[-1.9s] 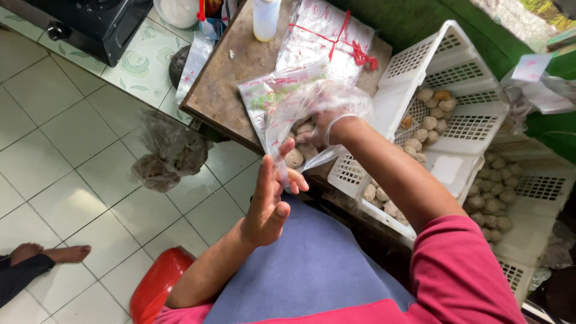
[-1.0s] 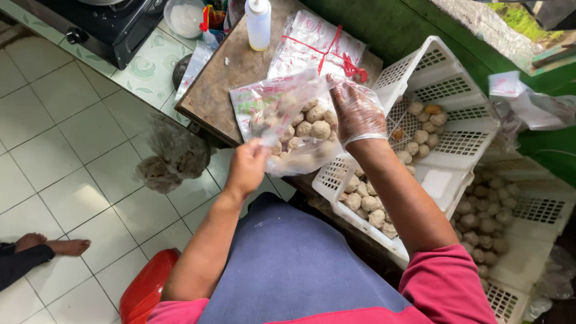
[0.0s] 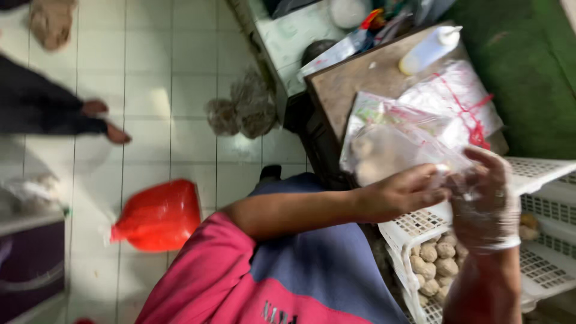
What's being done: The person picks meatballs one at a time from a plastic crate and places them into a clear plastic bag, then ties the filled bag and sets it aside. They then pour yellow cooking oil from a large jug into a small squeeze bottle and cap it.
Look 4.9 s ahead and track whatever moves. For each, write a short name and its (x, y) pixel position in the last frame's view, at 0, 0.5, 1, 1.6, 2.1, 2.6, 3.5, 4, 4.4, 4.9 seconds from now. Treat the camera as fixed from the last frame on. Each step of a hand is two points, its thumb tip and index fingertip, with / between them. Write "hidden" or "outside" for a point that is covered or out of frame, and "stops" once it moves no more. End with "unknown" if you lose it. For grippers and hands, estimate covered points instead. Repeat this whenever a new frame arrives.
clear plastic bag of meatballs: (396, 155) (291, 124) (214, 111) (217, 83) stops
translucent squeeze bottle: (427, 51) (427, 51) (427, 51) (427, 51) (427, 51) (427, 51) (429, 179) (440, 284) outside outside
white nozzle bottle cap: (449, 35) (449, 35) (449, 35) (449, 35) (449, 35) (449, 35) (461, 186) outside outside outside
left hand: (436, 190)/(451, 173) (196, 120)/(271, 82) (181, 88)/(188, 96) (199, 58)/(200, 71) (228, 109)/(229, 110) (416, 72)/(410, 13) (428, 203)/(432, 164) (439, 305)/(448, 267) outside outside
right hand: (456, 179)/(468, 157) (442, 197)/(458, 174) (312, 237)/(318, 229) (288, 245)/(294, 243) (300, 252)/(306, 251) (326, 286)/(329, 287) outside outside outside outside

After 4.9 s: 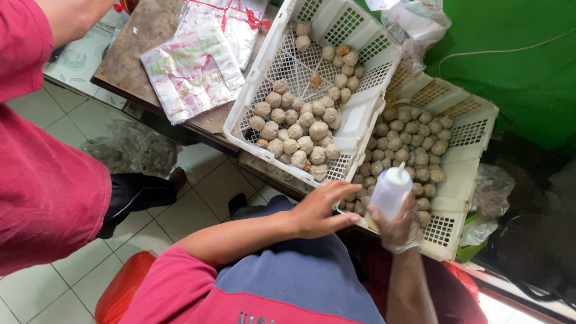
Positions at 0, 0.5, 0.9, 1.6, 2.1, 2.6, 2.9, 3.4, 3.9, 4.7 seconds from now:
translucent squeeze bottle: (389, 196) (378, 171) (318, 127) (93, 27) (118, 37) (108, 29) stops
white nozzle bottle cap: (399, 176) (359, 155) (313, 105) (66, 8) (104, 20) (88, 7) stops
left hand: (356, 219)/(358, 186) (289, 191)/(289, 185) (281, 161)/(272, 129) (117, 37)/(81, 15) (145, 52)/(103, 25) (255, 119)/(241, 89) (262, 113)/(253, 91) (251, 114)/(252, 95) (249, 121)/(253, 96) (189, 82)/(181, 71)
right hand: (368, 208)/(395, 180) (374, 187)/(387, 150) (309, 152)/(319, 112) (320, 132)/(332, 111) (334, 167)/(349, 151) (301, 170)/(292, 146) (306, 136)/(291, 118) (327, 155)/(309, 147) (301, 145)/(298, 122) (323, 161)/(327, 150)

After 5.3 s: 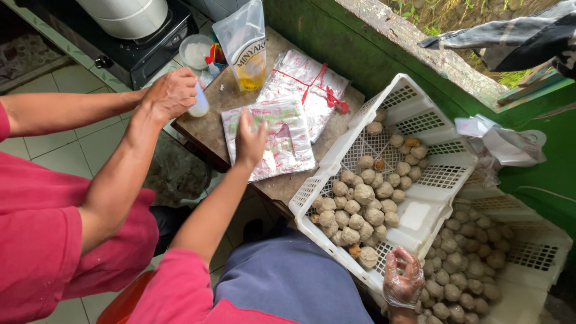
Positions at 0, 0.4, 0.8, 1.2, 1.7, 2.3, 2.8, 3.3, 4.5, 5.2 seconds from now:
translucent squeeze bottle: (197, 101) (197, 101) (197, 101) (197, 101) (197, 101) (197, 101) (197, 101) (207, 90) (390, 197) (391, 198)
plastic pouch of yellow cooking oil: (245, 50) (249, 48) (305, 16) (396, 177) (407, 216) (407, 198) (412, 186) (406, 211) (472, 259) (478, 259)
left hand: (265, 122)/(246, 104) (241, 25)/(231, 37) (330, 41)/(304, 72) (461, 212)/(433, 212) (366, 216)/(380, 186) (365, 197)/(380, 181) (254, 125)/(225, 109) (235, 94)/(205, 70) (389, 214)/(393, 176) (392, 218)/(394, 177)
right hand: (390, 255)/(398, 248) (391, 254)/(399, 248) (340, 215)/(369, 186) (372, 217)/(372, 179) (394, 234)/(372, 204) (403, 211)/(409, 210) (419, 204)/(424, 205) (424, 225)/(435, 215) (517, 268)/(518, 265) (518, 264)/(526, 262)

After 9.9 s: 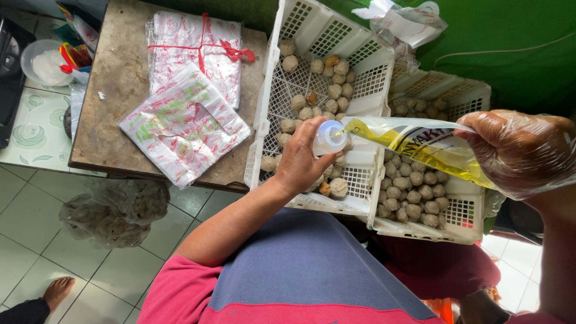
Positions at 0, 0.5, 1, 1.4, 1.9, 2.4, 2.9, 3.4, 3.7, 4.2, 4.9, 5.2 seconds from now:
translucent squeeze bottle: (328, 139) (328, 139) (323, 135) (322, 142) (217, 167) (149, 240) (138, 219) (147, 226) (143, 225) (153, 193) (168, 196) (289, 174)
white nozzle bottle cap: hidden hidden hidden hidden hidden hidden hidden outside outside outside (131, 93) (327, 153)
plastic pouch of yellow cooking oil: (427, 145) (425, 145) (415, 149) (403, 145) (334, 18) outside (103, 18) outside outside (124, 24) stops
left hand: (338, 152)/(324, 116) (338, 152)/(324, 118) (337, 150)/(320, 114) (338, 156)/(318, 120) (246, 179)/(203, 144) (174, 236)/(134, 224) (162, 220)/(123, 205) (168, 225)/(133, 211) (164, 224)/(130, 211) (176, 196)/(140, 179) (198, 202)/(157, 173) (302, 188)/(289, 151)
right hand: (454, 131)/(462, 122) (452, 130)/(459, 121) (444, 134)/(451, 130) (440, 131)/(444, 129) (365, 39)/(372, 31) outside/(108, 4) (132, 39)/(143, 32) outside outside (136, 92)/(134, 87) (144, 113)/(123, 94) (334, 165)/(313, 138)

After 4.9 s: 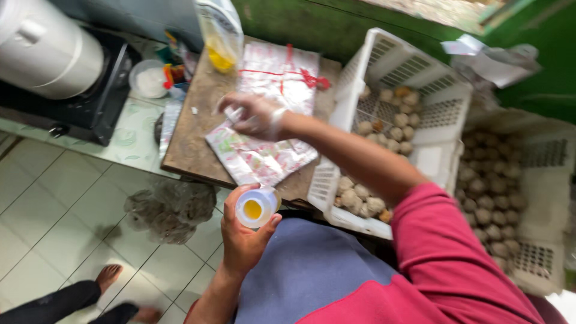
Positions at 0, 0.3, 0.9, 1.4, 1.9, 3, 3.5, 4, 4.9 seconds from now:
translucent squeeze bottle: (256, 207) (368, 200) (408, 221) (403, 218) (415, 223) (420, 231) (419, 224) (419, 229) (421, 229)
white nozzle bottle cap: (234, 113) (412, 185) hidden hidden (427, 219) (430, 231) (434, 222) (431, 225) (431, 228)
left hand: (281, 216)/(250, 186) (379, 215)/(371, 178) (409, 235)/(415, 204) (406, 228)/(409, 201) (417, 236)/(420, 204) (422, 243)/(429, 215) (420, 238)/(425, 206) stops
right hand: (235, 130)/(221, 113) (423, 199)/(409, 172) (422, 236)/(428, 224) (420, 232)/(424, 221) (433, 243)/(435, 221) (434, 243)/(433, 222) (436, 240)/(434, 224) (423, 236)/(434, 222) (422, 243)/(439, 217)

